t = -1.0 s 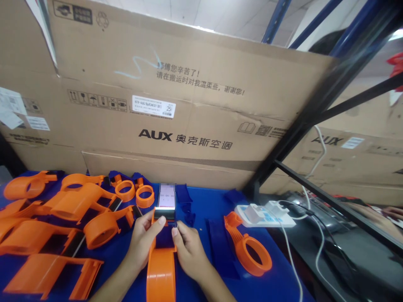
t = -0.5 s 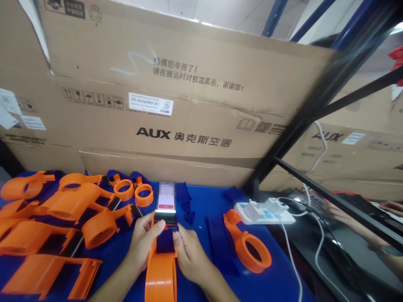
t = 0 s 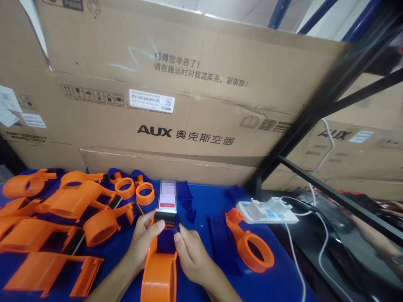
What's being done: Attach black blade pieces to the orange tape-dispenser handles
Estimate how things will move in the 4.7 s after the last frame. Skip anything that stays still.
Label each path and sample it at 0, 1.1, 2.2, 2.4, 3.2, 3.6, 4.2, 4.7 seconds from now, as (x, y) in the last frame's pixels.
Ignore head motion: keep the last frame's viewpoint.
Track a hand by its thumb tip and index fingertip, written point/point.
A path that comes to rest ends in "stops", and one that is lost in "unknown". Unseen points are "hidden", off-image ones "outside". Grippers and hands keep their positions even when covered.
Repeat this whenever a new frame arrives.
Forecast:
orange tape-dispenser handle: (159, 267) (156, 265) (166, 259) (166, 260) (166, 261) stops
dark blue plastic flap: (167, 240) (181, 221) (193, 223) (193, 220) (209, 220) (217, 227) stops
left hand: (166, 217)/(170, 214) (162, 213)/(165, 217) (165, 211)/(163, 218) (166, 212)/(164, 220) (166, 212)/(163, 220) (170, 214)/(169, 217) (174, 215)/(173, 216) (173, 213)/(173, 211)
right hand: (173, 231)/(165, 235) (189, 215)/(184, 206) (191, 238)/(190, 208) (196, 229)/(190, 209) (208, 217)/(204, 205) (180, 227)/(179, 204) (181, 228)/(177, 209) (179, 227)/(175, 206)

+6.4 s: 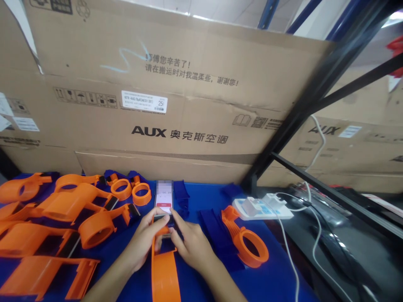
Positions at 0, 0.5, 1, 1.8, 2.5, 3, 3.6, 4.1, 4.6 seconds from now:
orange tape-dispenser handle: (164, 265) (157, 267) (164, 266) (146, 242) (153, 255) (158, 266) (142, 245) (147, 250) (165, 229)
small dark blue clip: (171, 219) (178, 222) (193, 205) hidden hidden hidden hidden hidden hidden
black roller piece: (161, 218) (162, 218) (163, 218) (187, 204) (166, 225) (165, 226) stops
thin serrated metal blade: hidden hidden hidden hidden (157, 206) (172, 217) (169, 235) (167, 236) hidden
left hand: (169, 214)/(169, 219) (168, 215)/(166, 221) (169, 216)/(167, 218) (142, 197)/(149, 199) (153, 202)/(155, 214) (170, 216)/(170, 223) (140, 197)/(140, 210) (147, 199)/(147, 210) (142, 200)/(148, 193)
right hand: (173, 229)/(169, 207) (178, 223)/(170, 221) (191, 205)/(190, 199) (188, 211)/(184, 204) (173, 220)/(170, 218) (176, 218)/(176, 220) (179, 233)/(177, 236) (175, 229)/(171, 232) (168, 246)/(169, 208)

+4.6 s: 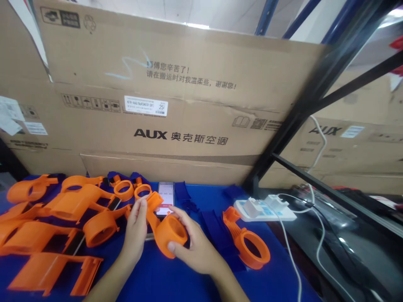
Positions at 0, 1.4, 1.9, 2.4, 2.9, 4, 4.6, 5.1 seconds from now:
orange tape-dispenser handle: (166, 229) (213, 196) (214, 193) (214, 194) stops
orange tape-dispenser handle: (105, 226) (105, 226) (105, 232) (106, 232) (107, 234) (108, 234) (112, 250) (102, 254)
black roller piece: (136, 212) (136, 212) (137, 216) (137, 216) (137, 216) (137, 217) (143, 219) (135, 214)
left hand: (143, 200)/(150, 193) (109, 237)/(114, 217) (109, 237)/(116, 227) (111, 237)/(116, 225) (111, 237)/(116, 225) (114, 236)/(115, 227) (117, 254)/(123, 245) (106, 245)/(101, 238)
right hand: (168, 245)/(170, 207) (222, 207)/(216, 195) (212, 204)/(217, 193) (213, 216)/(215, 193) (202, 212)/(209, 205) (205, 222)/(209, 215) (180, 221)/(177, 227) (169, 233)/(164, 229)

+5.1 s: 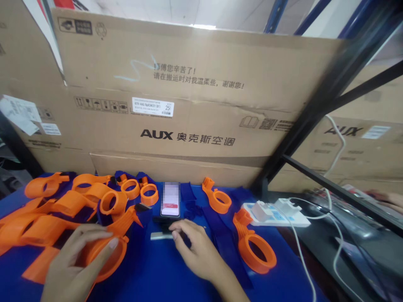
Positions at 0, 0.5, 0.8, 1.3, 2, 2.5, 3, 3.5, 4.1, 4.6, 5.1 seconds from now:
orange tape-dispenser handle: (110, 250) (169, 262) (165, 269) (167, 255) (157, 259) (152, 255) (159, 261) (163, 261) (164, 264) stops
dark blue plastic flap: hidden hidden (168, 241) (166, 232) (163, 234) (166, 229) (217, 222) (220, 226) stops
black roller piece: (141, 213) (182, 216) (170, 217) (168, 212) (161, 213) (152, 205) (163, 214) (167, 216) (165, 218) stops
left hand: (113, 242)/(109, 234) (159, 270)/(159, 241) (170, 220)/(172, 211) (170, 214)/(170, 207) (163, 214)/(165, 211) (155, 208)/(157, 204) (166, 216)/(165, 212) (170, 220)/(169, 212) (168, 218)/(169, 217) (167, 216)/(169, 215) (171, 219)/(170, 219)
right hand: (174, 233)/(170, 229) (175, 223)/(176, 207) (170, 228)/(168, 216) (173, 220)/(167, 227) (170, 222)/(162, 223) (174, 221)/(166, 218) (229, 219)/(225, 206) (178, 230)/(177, 209) (176, 231)/(173, 211) (175, 231)/(173, 207) (178, 233)/(172, 208)

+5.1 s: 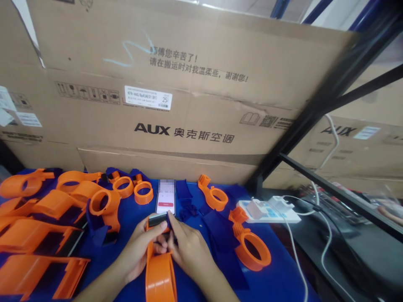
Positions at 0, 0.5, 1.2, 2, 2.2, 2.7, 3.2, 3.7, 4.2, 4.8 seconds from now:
orange tape-dispenser handle: (160, 268) (160, 270) (144, 275) (159, 275) (147, 254) (141, 253) (142, 254) (148, 276) (145, 265) (132, 257)
small dark blue clip: (168, 220) (169, 221) (184, 220) hidden hidden hidden hidden hidden hidden hidden
black roller piece: (157, 220) (157, 221) (157, 224) (165, 224) (181, 216) (172, 230) (159, 229) stops
thin serrated metal blade: hidden hidden hidden hidden (149, 202) (146, 200) (147, 203) (165, 223) (178, 213) (156, 236)
left hand: (166, 220)/(166, 220) (167, 223)/(166, 223) (164, 220)/(168, 225) (164, 218)/(167, 214) (144, 201)/(155, 206) (141, 199)/(151, 203) (146, 201)/(151, 203) (164, 219)/(168, 218) (153, 211)/(155, 209) (137, 199)/(146, 198)
right hand: (174, 233)/(168, 208) (173, 236)/(167, 210) (188, 220)/(181, 228) (172, 234)/(166, 224) (184, 221)/(181, 215) (183, 234)/(178, 230) (176, 231)/(171, 223) (169, 225)/(165, 223) (183, 213)/(183, 216) (166, 237)/(161, 237)

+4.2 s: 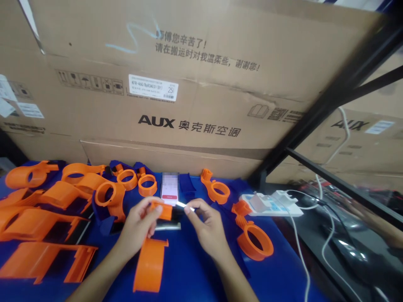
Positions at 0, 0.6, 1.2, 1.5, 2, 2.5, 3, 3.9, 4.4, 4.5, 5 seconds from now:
orange tape-dispenser handle: (151, 254) (138, 247) (156, 232) (167, 221) (180, 238) (140, 240) (107, 233) stops
orange tape-dispenser handle: (111, 198) (111, 198) (111, 198) (111, 198) (111, 198) (93, 204) (155, 212) (168, 217) (168, 228) (175, 227) (168, 243)
thin serrated metal blade: (183, 206) (161, 227) hidden hidden hidden (172, 229) hidden hidden hidden hidden hidden
left hand: (159, 203)/(161, 201) (143, 192)/(150, 191) (144, 194)/(148, 189) (147, 194)/(151, 189) (115, 233)/(115, 214) (85, 228)/(80, 213) unknown
right hand: (189, 206)/(188, 209) (171, 228)/(166, 229) (167, 254)/(166, 212) (176, 235)/(177, 203) (195, 243)/(184, 215) (128, 277)/(139, 231) (178, 232)/(176, 204) (195, 225)/(188, 213) (181, 207)/(178, 198) (183, 205)/(179, 199) (178, 209)/(175, 214)

